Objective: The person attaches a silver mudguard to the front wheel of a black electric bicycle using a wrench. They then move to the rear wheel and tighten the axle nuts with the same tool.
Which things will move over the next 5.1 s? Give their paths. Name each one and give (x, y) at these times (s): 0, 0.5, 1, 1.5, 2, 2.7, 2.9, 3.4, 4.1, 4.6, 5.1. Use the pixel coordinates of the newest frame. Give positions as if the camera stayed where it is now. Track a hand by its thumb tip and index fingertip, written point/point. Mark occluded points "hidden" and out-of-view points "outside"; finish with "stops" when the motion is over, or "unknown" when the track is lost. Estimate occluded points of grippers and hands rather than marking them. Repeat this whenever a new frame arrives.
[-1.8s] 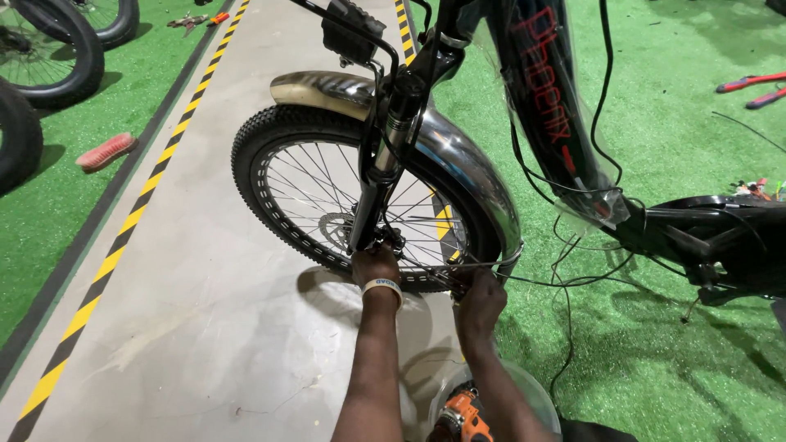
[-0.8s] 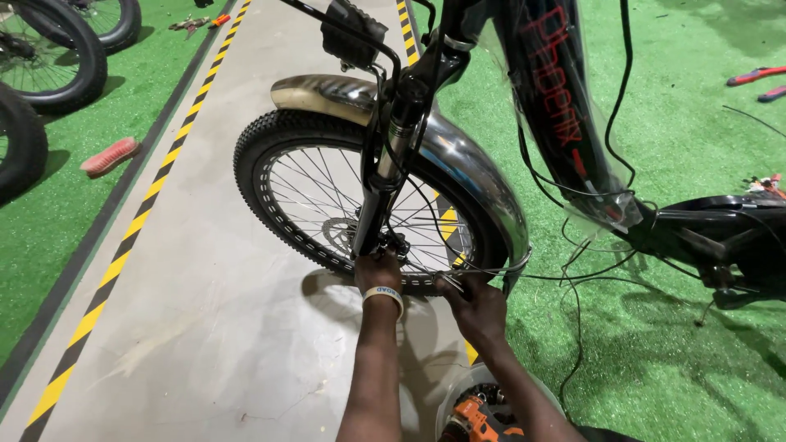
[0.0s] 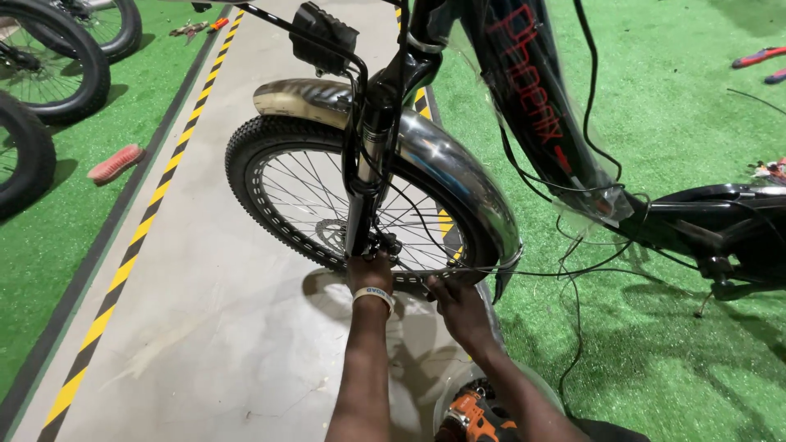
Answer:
small metal wrench: (437, 290) (440, 293) (414, 323) (402, 322) (397, 310) (401, 314) (397, 305) (426, 317) (437, 311) (450, 350) (445, 346)
black Phoenix electric bicycle: (597, 200) (597, 200) (597, 200) (597, 200) (597, 200) (597, 200) (597, 200) (597, 200) (579, 233) (532, 199) (506, 204)
left hand: (383, 253)/(381, 263) (376, 250)/(373, 259) (376, 250)/(376, 263) (373, 250)/(372, 263) (371, 252)/(369, 266) (373, 256)/(368, 263) (375, 253)/(369, 265) (382, 257)/(374, 264) (360, 247)/(345, 213) (367, 222)/(353, 204) (354, 226)/(339, 221)
right hand: (428, 279)/(429, 299) (435, 294)/(441, 283) (420, 275)/(420, 292) (408, 265)/(410, 283) (421, 269)/(412, 272) (437, 271)/(431, 286) (438, 270)/(429, 281) (430, 269)/(429, 281) (446, 281)/(436, 284) (452, 302)/(448, 297) (440, 311)/(441, 321)

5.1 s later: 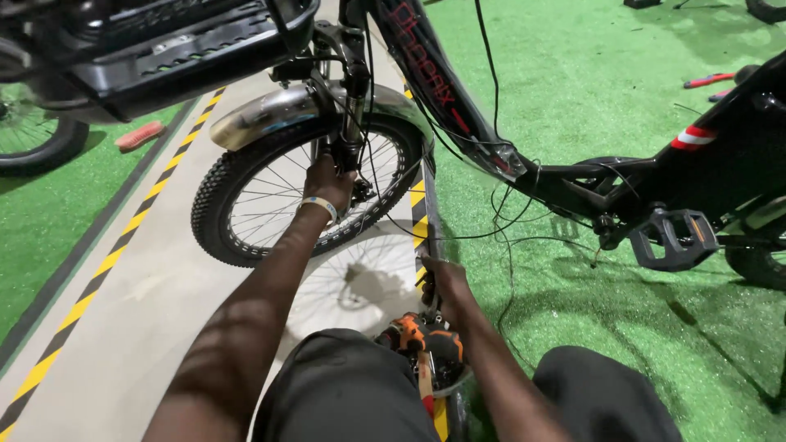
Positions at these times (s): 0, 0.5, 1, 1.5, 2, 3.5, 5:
small metal wrench: (429, 292) (418, 310) hidden hidden hidden hidden hidden
clear plastic tub of screws: (430, 354) (430, 354) (450, 295) (467, 260) (604, 259) hidden hidden
orange and black cordless drill: (418, 334) (418, 334) (449, 281) (467, 243) (601, 246) hidden hidden
hammer with red and wood handle: (425, 381) (425, 381) (452, 337) (477, 310) (615, 350) hidden hidden
black Phoenix electric bicycle: (504, 160) outside stops
left hand: (352, 170)/(338, 164) (375, 292)/(359, 287) (395, 322)/(391, 328) (391, 322)/(381, 332) (442, 333)/(459, 328) unknown
right hand: (428, 259)/(427, 269) (418, 286)/(423, 295) (457, 317)/(468, 320) (479, 317)/(474, 306) (617, 344)/(604, 353) unknown

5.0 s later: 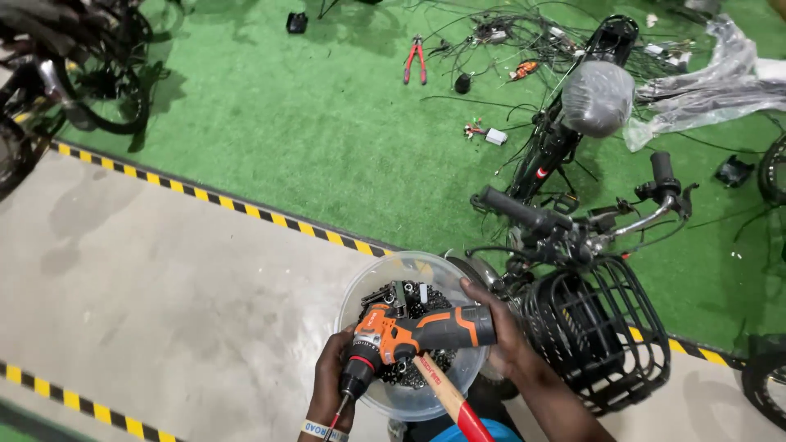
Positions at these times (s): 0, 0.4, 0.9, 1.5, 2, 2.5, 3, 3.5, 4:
clear plastic tub of screws: (413, 335) (402, 282) (372, 142) (418, 66) (444, 24) (437, 34) (441, 133) (443, 166) (437, 175)
orange and black cordless drill: (403, 335) (402, 261) (361, 95) (416, 14) outside outside (452, 107) (451, 144) (442, 153)
hammer with red and wood handle: (445, 393) (436, 315) (363, 134) (404, 42) outside outside (430, 108) (430, 144) (423, 155)
left hand: (343, 334)/(361, 328) (343, 256)/(360, 257) (327, 85)/(341, 101) (398, 2)/(406, 17) outside outside/(453, 3) (453, 106)/(450, 115) (454, 146)/(449, 151) (442, 151)/(440, 155)
right hand: (474, 289)/(457, 286) (471, 224)/(452, 236) (419, 95)/(415, 108) (468, 34)/(464, 42) outside outside/(471, 9) (470, 119)/(461, 124) (463, 152)/(457, 154) (454, 165)/(449, 173)

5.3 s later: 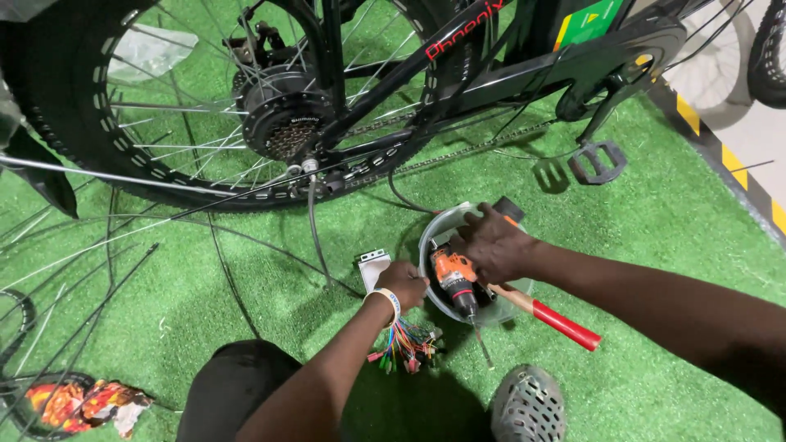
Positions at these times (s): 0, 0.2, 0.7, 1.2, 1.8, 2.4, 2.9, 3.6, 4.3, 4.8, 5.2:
orange and black cordless drill: (464, 263) (497, 244) (578, 200) (555, 236) (533, 248) stops
silver controller box with coloured wires: (375, 271) (375, 271) (375, 271) (375, 271) (384, 280) (364, 298) (335, 307) stops
thin black gear cable with bare wire end: (221, 201) (221, 201) (221, 201) (221, 201) (221, 201) (221, 201) (270, 182) (282, 167) (269, 176) (235, 193) (234, 212)
left hand: (425, 282)/(422, 285) (430, 249)/(419, 254) (464, 226)/(447, 223) (450, 226)/(441, 223) (383, 248)/(380, 254) (331, 276)/(304, 281) (249, 199)/(236, 188) (245, 176)/(240, 167) (242, 190)/(235, 182) (174, 214)/(166, 212) (208, 221)/(195, 230)
right hand: (480, 270)/(463, 244) (519, 262)/(514, 236) (568, 220)/(593, 220) (552, 248)/(576, 237) (404, 326)/(402, 306) (349, 271)/(352, 257) (326, 183)/(332, 176) (319, 158)/(323, 166) (317, 163)/(316, 170) (318, 217)/(317, 223) (229, 247)/(233, 267)

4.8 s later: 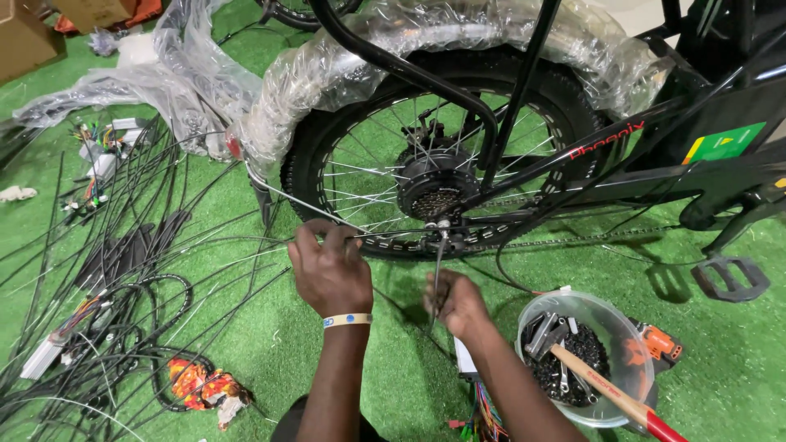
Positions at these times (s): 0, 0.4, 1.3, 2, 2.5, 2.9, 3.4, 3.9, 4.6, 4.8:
thin black gear cable with bare wire end: (368, 235) (362, 249) (375, 225) (372, 229) (382, 241) (398, 243) (395, 244) (398, 245) (403, 237) (405, 234)
left hand: (352, 242)/(350, 239) (366, 252)/(357, 257) (363, 228)/(356, 234) (367, 232)/(359, 237) (381, 250)/(379, 250) (402, 250)/(398, 253) (397, 250)/(398, 249) (397, 248)/(398, 247) (404, 248)/(402, 250) (411, 259)/(409, 257)
right hand: (442, 267)/(440, 272) (373, 276)/(371, 294) (401, 255)/(404, 254) (408, 252)/(413, 253) (437, 260)/(444, 255) (453, 266)/(466, 258) (470, 262)/(477, 262) (458, 264)/(462, 261) (473, 263)/(471, 259) (478, 246)/(483, 244)

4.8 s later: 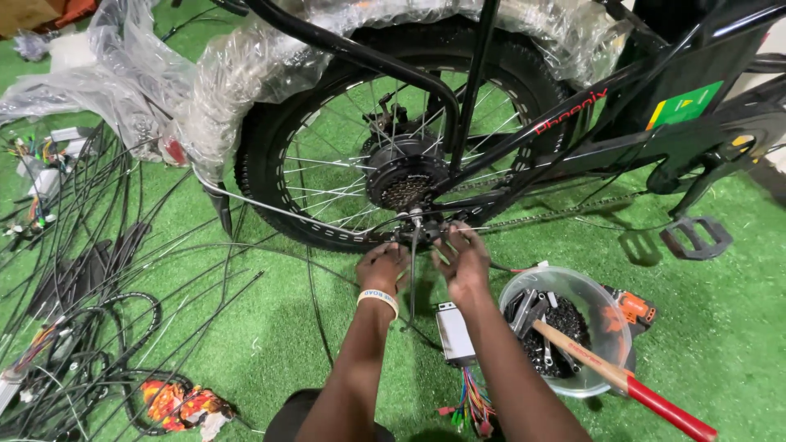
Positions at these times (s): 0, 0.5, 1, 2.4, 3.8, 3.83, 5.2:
small metal wrench: hidden hidden hidden (425, 269) (429, 263) (429, 263) (404, 250)
left hand: (391, 249)/(388, 247) (442, 266)/(443, 257) (508, 272)/(503, 267) (408, 241)/(406, 237) (397, 247)/(401, 237) (395, 247)/(398, 238) (387, 234)/(391, 232)
right hand: (456, 229)/(460, 227) (499, 261)/(504, 262) (568, 318)/(577, 318) (432, 247)/(430, 242) (437, 246)/(437, 247) (435, 247)/(434, 248) (415, 248)/(414, 250)

